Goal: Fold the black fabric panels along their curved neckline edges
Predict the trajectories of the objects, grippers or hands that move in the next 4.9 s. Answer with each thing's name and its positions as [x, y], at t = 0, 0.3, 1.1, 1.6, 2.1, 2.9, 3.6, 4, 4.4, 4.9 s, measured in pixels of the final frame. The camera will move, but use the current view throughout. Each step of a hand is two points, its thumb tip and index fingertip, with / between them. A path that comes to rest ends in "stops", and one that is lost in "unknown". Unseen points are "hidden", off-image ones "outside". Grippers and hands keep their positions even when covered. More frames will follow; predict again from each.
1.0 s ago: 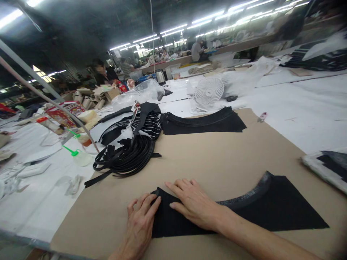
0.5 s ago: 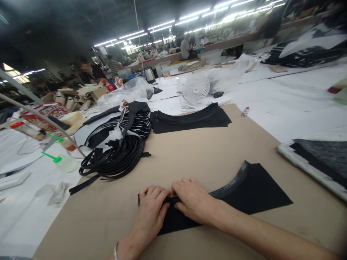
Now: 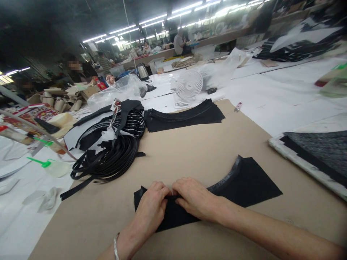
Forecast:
left hand: [163, 199]/[171, 201] [165, 202]/[174, 200] [164, 208]/[178, 197] [169, 214]/[183, 199] [170, 207]/[182, 200] [191, 204]/[201, 198] [190, 214]/[203, 199] [200, 205]/[208, 194] [212, 198]/[221, 196] [209, 216]/[220, 200]
right hand: [179, 200]/[177, 198] [180, 201]/[180, 203] [191, 201]/[192, 204] [194, 205]/[190, 206] [200, 208]/[200, 197] [207, 197]/[206, 201] [221, 196]/[224, 201] [224, 197]/[223, 194] [227, 196]/[226, 192] [236, 194]/[239, 197]

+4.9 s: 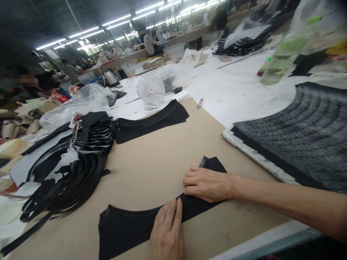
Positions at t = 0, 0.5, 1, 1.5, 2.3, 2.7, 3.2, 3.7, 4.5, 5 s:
black fabric panel with curved neckline: [171, 214] [171, 221] [172, 220] [172, 221] [171, 222] [171, 223] [171, 224] [177, 223] [183, 221] [188, 222]
left hand: [172, 222]/[180, 203] [179, 206]/[186, 194] [184, 219]/[188, 206] [187, 201]/[196, 197] [191, 216]/[198, 200] [196, 208]/[201, 192] [198, 212]/[198, 197] [199, 194]/[208, 187] [205, 196]/[211, 186] [207, 191]/[212, 180]
right hand: [191, 194]/[194, 196] [193, 201]/[191, 196] [197, 200]/[198, 194] [201, 198]/[200, 190] [210, 190]/[210, 195] [211, 191]/[212, 193] [210, 190]/[208, 188] [215, 188]/[212, 184] [219, 185]/[218, 182] [222, 185]/[217, 182]

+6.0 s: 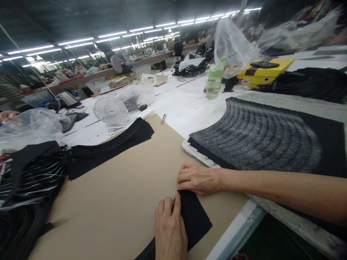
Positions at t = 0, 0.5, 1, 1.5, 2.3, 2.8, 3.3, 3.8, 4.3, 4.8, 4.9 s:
black fabric panel with curved neckline: [153, 250] [154, 251] [153, 252] outside outside outside outside outside outside outside outside
left hand: [172, 212]/[179, 193] [175, 213]/[179, 193] [174, 215]/[179, 193] [178, 229]/[179, 208] [178, 240]/[182, 217] outside/[136, 246] outside outside outside outside outside
right hand: [186, 188]/[180, 192] [181, 187]/[176, 180] [178, 176]/[175, 174] [176, 193]/[170, 175] [175, 194]/[167, 183] [171, 227]/[155, 228] [160, 256]/[141, 253] [169, 250]/[148, 252] outside/[126, 257] outside outside

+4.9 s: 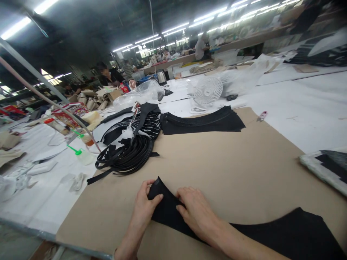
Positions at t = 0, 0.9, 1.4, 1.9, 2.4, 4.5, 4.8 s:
black fabric panel with curved neckline: [228, 238] [247, 241] [247, 236] [248, 236] [252, 239] [190, 220] [192, 219]
left hand: [163, 193]/[156, 180] [180, 203]/[179, 204] [182, 204]/[179, 213] [185, 207]/[180, 217] [181, 204]/[178, 209] [203, 207]/[207, 194] [229, 219]/[239, 207]
right hand: [183, 207]/[178, 203] [188, 202]/[182, 206] [189, 204]/[186, 213] [190, 207]/[188, 214] [192, 206]/[191, 213] [278, 223]/[255, 209] [275, 221]/[255, 206]

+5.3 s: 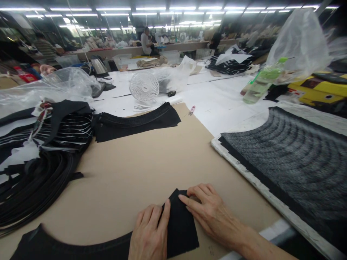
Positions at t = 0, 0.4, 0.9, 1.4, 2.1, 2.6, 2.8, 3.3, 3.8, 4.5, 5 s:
black fabric panel with curved neckline: [117, 250] [114, 254] [114, 258] [123, 256] [128, 252] [128, 252] [132, 249] [147, 241] [154, 233] [158, 230] [156, 229]
left hand: [159, 221]/[168, 201] [163, 213]/[170, 200] [177, 213]/[173, 200] [177, 203]/[183, 201] [179, 201]/[186, 205] [175, 193]/[178, 199] [177, 198]/[181, 195] [179, 210]/[189, 196] [175, 209]/[191, 193] stops
right hand: [191, 205]/[179, 197] [191, 206]/[179, 197] [186, 205]/[181, 194] [185, 208]/[182, 206] [190, 205]/[194, 220] [192, 210]/[195, 219] [195, 203]/[196, 213] [200, 199]/[192, 200] [206, 202]/[195, 198] [207, 204]/[198, 199] [206, 206]/[195, 198]

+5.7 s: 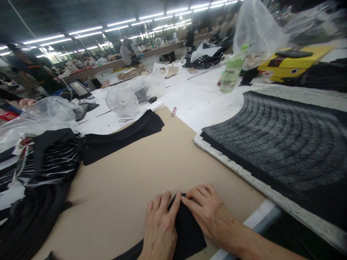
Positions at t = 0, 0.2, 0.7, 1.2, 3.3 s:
black fabric panel with curved neckline: [138, 253] outside outside [130, 190] [156, 122]
left hand: [166, 208]/[181, 192] [152, 203]/[160, 189] [146, 244]/[147, 227] [97, 206]/[95, 207] [229, 185]/[253, 177]
right hand: [192, 206]/[180, 201] [193, 203]/[181, 199] [173, 218]/[168, 213] [170, 153]/[169, 154] [334, 217]/[332, 200]

